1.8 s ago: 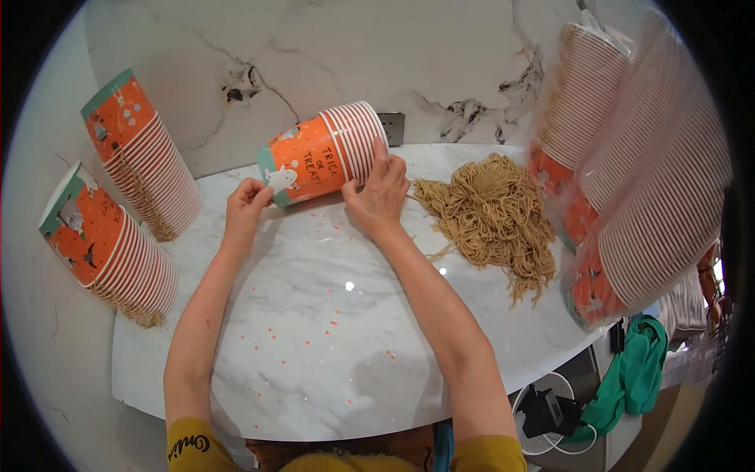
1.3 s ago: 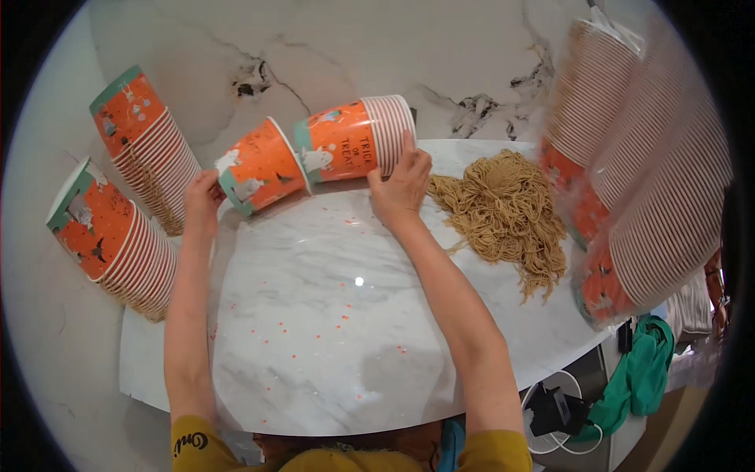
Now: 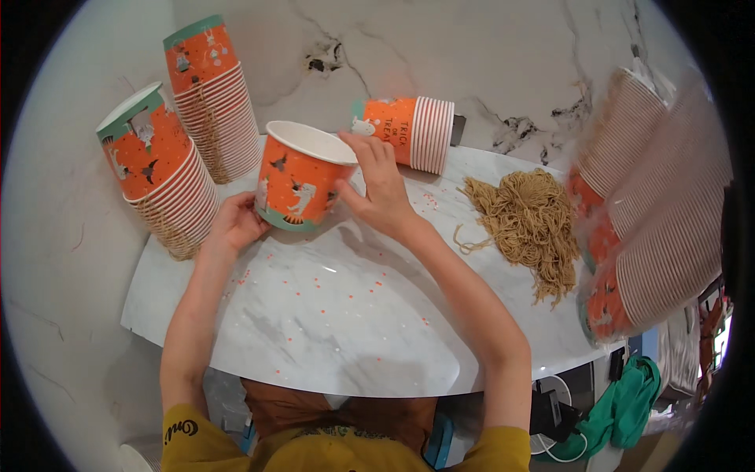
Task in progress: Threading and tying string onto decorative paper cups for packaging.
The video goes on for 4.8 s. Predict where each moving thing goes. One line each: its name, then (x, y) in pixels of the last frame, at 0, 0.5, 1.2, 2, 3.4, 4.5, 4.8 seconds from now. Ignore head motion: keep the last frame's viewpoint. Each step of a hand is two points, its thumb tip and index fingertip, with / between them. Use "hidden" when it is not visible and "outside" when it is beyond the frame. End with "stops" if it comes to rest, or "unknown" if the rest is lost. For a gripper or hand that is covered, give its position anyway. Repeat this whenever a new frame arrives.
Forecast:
orange Halloween paper cup: (302, 176) (320, 175) (334, 164) (348, 179) (339, 201) (323, 223) (325, 223)
left hand: (256, 192)/(266, 189) (264, 185)/(266, 186) (288, 199)/(286, 198) (271, 196)/(257, 172) (295, 227)/(306, 186) (287, 236)/(292, 206) (288, 242)/(295, 211)
right hand: (349, 181)/(347, 136) (372, 205)/(374, 182) (373, 182)/(374, 171) (393, 184)/(386, 170) (377, 202)/(374, 192) (339, 227)/(324, 207) (340, 239)/(298, 224)

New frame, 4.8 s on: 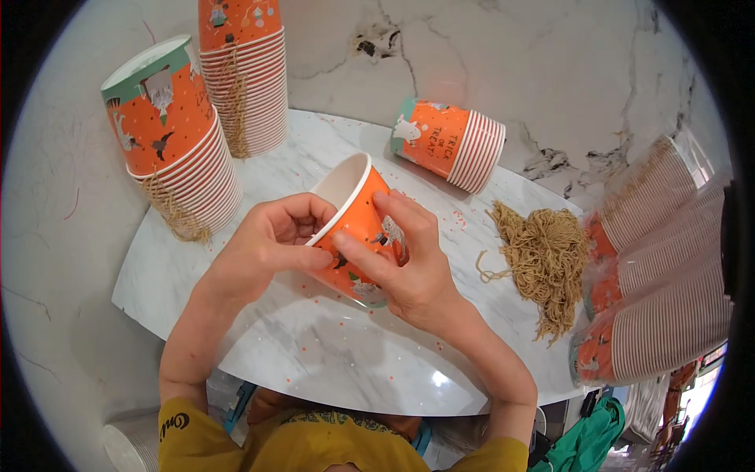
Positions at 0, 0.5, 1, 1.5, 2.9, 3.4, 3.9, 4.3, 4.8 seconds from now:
orange Halloween paper cup: (356, 231) (357, 225) (352, 188) (371, 189) (374, 162) stops
piece of tan twine: hidden hidden hidden (480, 260) (461, 243) (479, 246) (471, 251) (384, 184) (177, 280)
left hand: (327, 261)/(337, 225) (336, 262)/(344, 230) (315, 235)/(334, 229) (322, 225)/(349, 200) (401, 263)/(400, 256) (410, 251)/(419, 233) (404, 250)/(407, 248) (325, 154)/(335, 151) (84, 228)/(92, 213)
right hand: (375, 256)/(339, 241) (385, 247)/(377, 222) (387, 259)/(387, 242) (480, 272)/(484, 269) (466, 248)/(469, 243) (441, 247)/(447, 240) (422, 257)/(427, 249) (441, 251)/(444, 248) (410, 293)/(407, 275)

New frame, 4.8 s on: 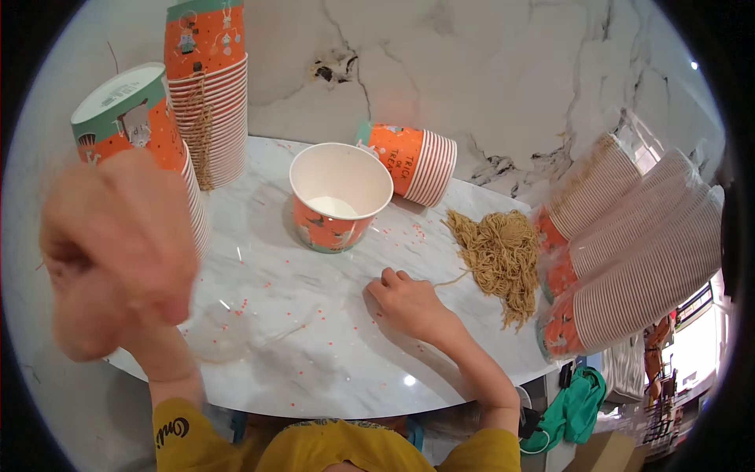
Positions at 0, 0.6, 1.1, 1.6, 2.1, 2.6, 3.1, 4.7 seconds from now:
orange Halloween paper cup: (339, 196) (339, 196) (348, 192) (343, 201) (344, 203) (344, 206) (329, 211) (321, 205)
piece of tan twine: (265, 340) (345, 323) (339, 321) (336, 321) (335, 321) (337, 321) (335, 324) (341, 320)
left hand: (136, 308)/(138, 288) (364, 241)/(361, 239) (343, 219)/(343, 213) (346, 236)/(353, 229) (340, 243)/(353, 235) (346, 249)/(359, 242) (340, 250)/(344, 251) (329, 256)/(328, 244)
right hand: (385, 305)/(380, 289) (380, 242)/(372, 234) (363, 242)/(366, 240) (368, 250)/(374, 252) (360, 254)/(364, 255) (362, 251)/(364, 253) (350, 262)/(350, 264) (355, 258)/(347, 264)

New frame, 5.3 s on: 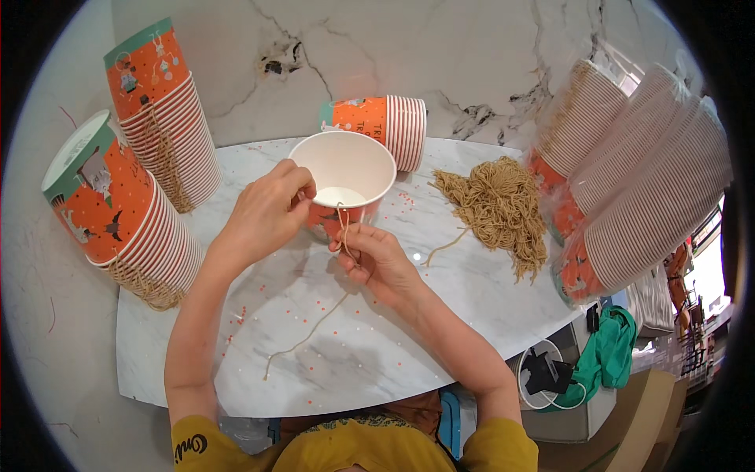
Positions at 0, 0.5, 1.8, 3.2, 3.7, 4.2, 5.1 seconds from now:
orange Halloween paper cup: (342, 182) (350, 178) (362, 180) (354, 173) (356, 167) (349, 169) (347, 175)
piece of tan twine: (343, 297) (344, 299) (345, 302) (340, 286) (344, 281) (345, 281) (351, 280)
left hand: (307, 200)/(303, 194) (337, 228)/(325, 223) (339, 209)/(334, 210) (325, 196)/(324, 199) (326, 194)/(326, 198) (330, 198)/(330, 200) (319, 198)/(317, 193)
right hand: (346, 233)/(339, 237) (341, 237)/(339, 240) (346, 225)/(346, 212) (334, 198)/(336, 193) (330, 208)/(337, 205) (335, 206)/(343, 203) (338, 200)/(341, 196)

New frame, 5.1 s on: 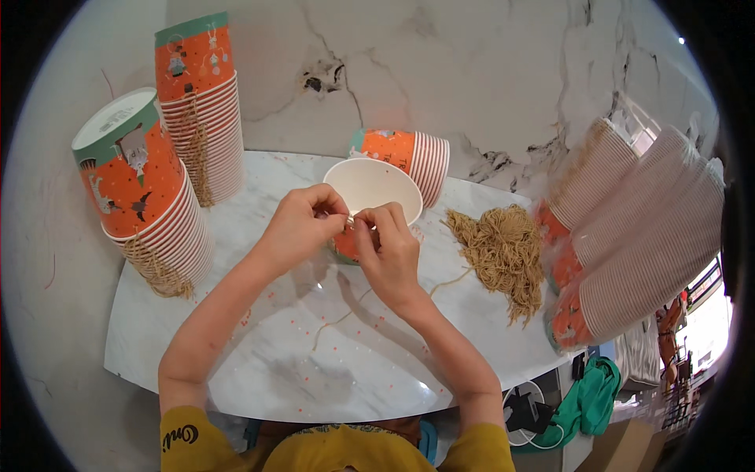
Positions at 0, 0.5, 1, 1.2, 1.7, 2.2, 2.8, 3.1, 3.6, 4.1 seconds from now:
piece of tan twine: (359, 301) (356, 307) (356, 306) (357, 306) (338, 313) (337, 298) stops
left hand: (341, 220)/(340, 215) (333, 226)/(335, 221) (339, 216)/(335, 224) (342, 215)/(336, 224) (342, 226)/(340, 229) (332, 227)/(332, 223) (330, 229)/(328, 226) (335, 233)/(335, 236) (344, 242)/(350, 242) (345, 246)/(352, 241)
right hand: (358, 225)/(362, 222) (350, 231)/(357, 228) (349, 230)/(355, 226) (345, 234)/(351, 231) (352, 227)/(356, 224) (348, 230)/(351, 221) (351, 232)/(352, 222) (355, 238)/(358, 232) (356, 252)/(364, 244) (364, 249)/(368, 244)

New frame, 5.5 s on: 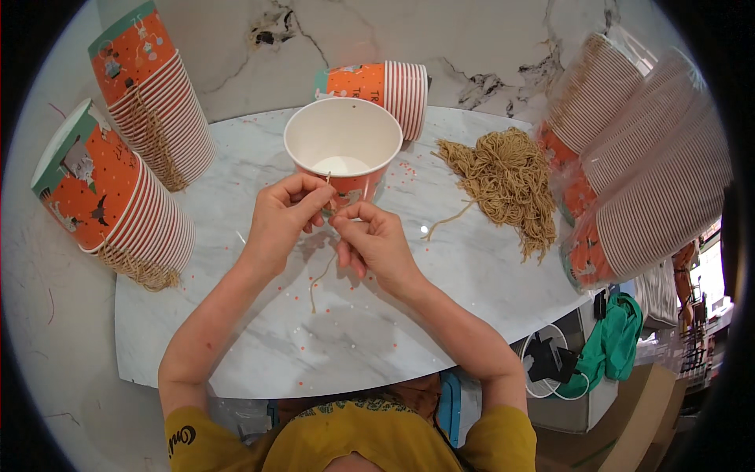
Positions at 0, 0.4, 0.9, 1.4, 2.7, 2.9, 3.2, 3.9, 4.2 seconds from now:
orange Halloween paper cup: (343, 151) (342, 151) (345, 153) (345, 157) (356, 161) (356, 161) (356, 161) (359, 172) (366, 171)
piece of tan twine: (330, 260) (326, 256) (324, 257) (321, 253) (328, 238) (327, 235) (326, 240) (311, 260) (308, 260)
left hand: (329, 189)/(331, 196) (321, 185)/(324, 193) (318, 183)/(322, 190) (315, 186)/(318, 192) (319, 232)/(324, 231) (320, 239)/(323, 235) (328, 232)/(325, 230) (317, 199)/(311, 203) (319, 207)/(320, 210)
right hand: (337, 218)/(332, 225) (329, 223)/(327, 232) (327, 222)/(322, 235) (320, 236)/(321, 247) (323, 249)/(320, 256) (323, 251)/(319, 259) (320, 257)/(322, 265) (313, 323)/(317, 318) (302, 324)/(305, 322)

